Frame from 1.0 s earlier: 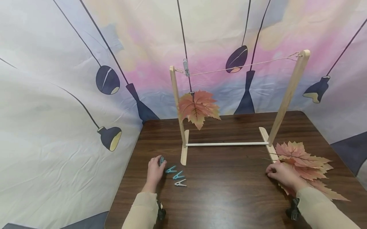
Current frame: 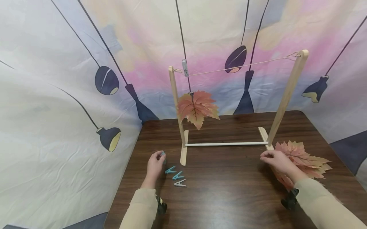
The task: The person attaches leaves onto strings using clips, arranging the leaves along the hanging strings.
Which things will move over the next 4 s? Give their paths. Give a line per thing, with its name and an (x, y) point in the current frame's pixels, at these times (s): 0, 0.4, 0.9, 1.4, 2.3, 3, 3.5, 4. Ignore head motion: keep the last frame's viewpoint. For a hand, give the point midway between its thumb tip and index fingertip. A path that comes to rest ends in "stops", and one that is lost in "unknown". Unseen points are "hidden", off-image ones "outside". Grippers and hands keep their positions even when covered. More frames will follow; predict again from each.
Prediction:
light blue clothespin: (162, 155) (162, 154) (159, 148) (159, 144) (157, 131) (155, 114) (156, 104) (154, 91)
red-orange maple leaf: (288, 180) (281, 175) (272, 167) (266, 160) (258, 147) (258, 139) (257, 137) (255, 132)
left hand: (158, 154) (155, 149) (152, 142) (152, 139) (149, 126) (147, 107) (147, 97) (146, 85)
right hand: (257, 159) (255, 150) (254, 143) (251, 136) (248, 125) (249, 116) (247, 112) (245, 108)

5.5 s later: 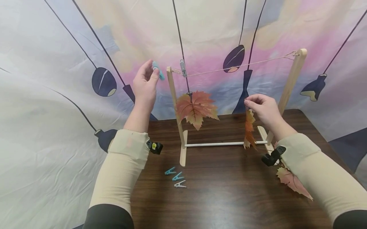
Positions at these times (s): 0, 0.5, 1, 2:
light blue clothespin: (159, 71) (165, 66) (173, 61) (190, 56)
red-orange maple leaf: (250, 128) (242, 124) (238, 123) (229, 121)
left hand: (151, 64) (158, 58) (167, 51) (185, 47)
right hand: (240, 101) (233, 100) (230, 99) (221, 95)

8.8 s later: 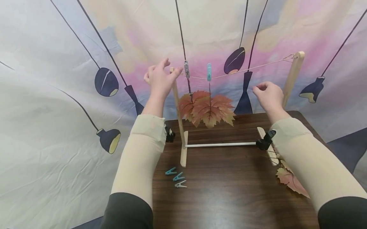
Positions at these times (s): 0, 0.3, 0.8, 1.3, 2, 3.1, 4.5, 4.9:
left hand: (170, 61) (167, 63) (166, 73) (164, 80) (172, 101) (173, 126) (169, 151) (169, 158)
right hand: (251, 86) (254, 87) (255, 93) (256, 98) (254, 112) (261, 132) (265, 152) (264, 157)

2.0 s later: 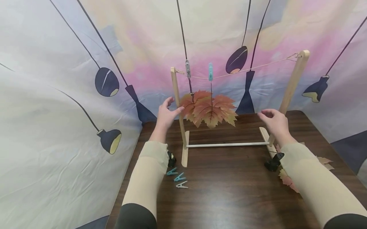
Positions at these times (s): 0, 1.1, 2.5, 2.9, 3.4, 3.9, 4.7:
left hand: (173, 101) (174, 126) (170, 151) (170, 158) (169, 166) (170, 170) (170, 172)
right hand: (256, 112) (264, 132) (267, 153) (267, 158) (267, 159) (267, 161) (273, 165)

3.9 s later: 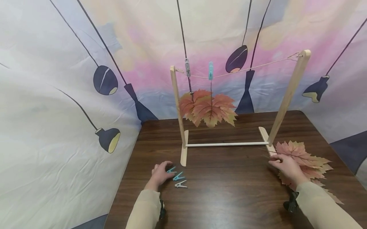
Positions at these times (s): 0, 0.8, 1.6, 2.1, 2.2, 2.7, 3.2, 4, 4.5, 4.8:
light blue clothespin: (171, 170) (172, 170) (171, 167) (170, 159) (169, 158) (168, 154) (167, 149) (167, 146) (169, 142) (168, 140)
red-orange maple leaf: (292, 180) (292, 180) (305, 180) (305, 180) (305, 180) (298, 178) (289, 174) (278, 168) (271, 163) (268, 159)
left hand: (169, 169) (169, 171) (169, 167) (166, 159) (165, 158) (164, 154) (162, 150) (162, 143) (163, 139) (162, 137)
right hand: (266, 161) (272, 165) (274, 167) (274, 168) (273, 167) (269, 163) (267, 156) (264, 145) (261, 141) (260, 138)

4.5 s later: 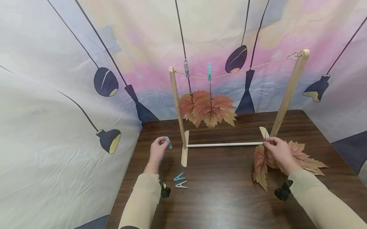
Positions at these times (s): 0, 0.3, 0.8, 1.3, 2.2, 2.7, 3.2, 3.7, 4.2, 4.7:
light blue clothespin: (169, 142) (168, 141) (165, 134) (163, 128) (161, 120) (159, 115) (158, 111) (157, 104) (155, 97) (152, 91)
red-orange maple leaf: (270, 163) (266, 160) (262, 153) (260, 148) (257, 144) (257, 141) (255, 139) (254, 136) (252, 131) (250, 127)
left hand: (163, 140) (162, 138) (160, 131) (157, 125) (154, 115) (153, 110) (152, 106) (151, 100) (148, 92) (145, 86)
right hand: (261, 141) (260, 139) (259, 134) (258, 130) (259, 125) (258, 122) (256, 119) (255, 116) (253, 110) (250, 105)

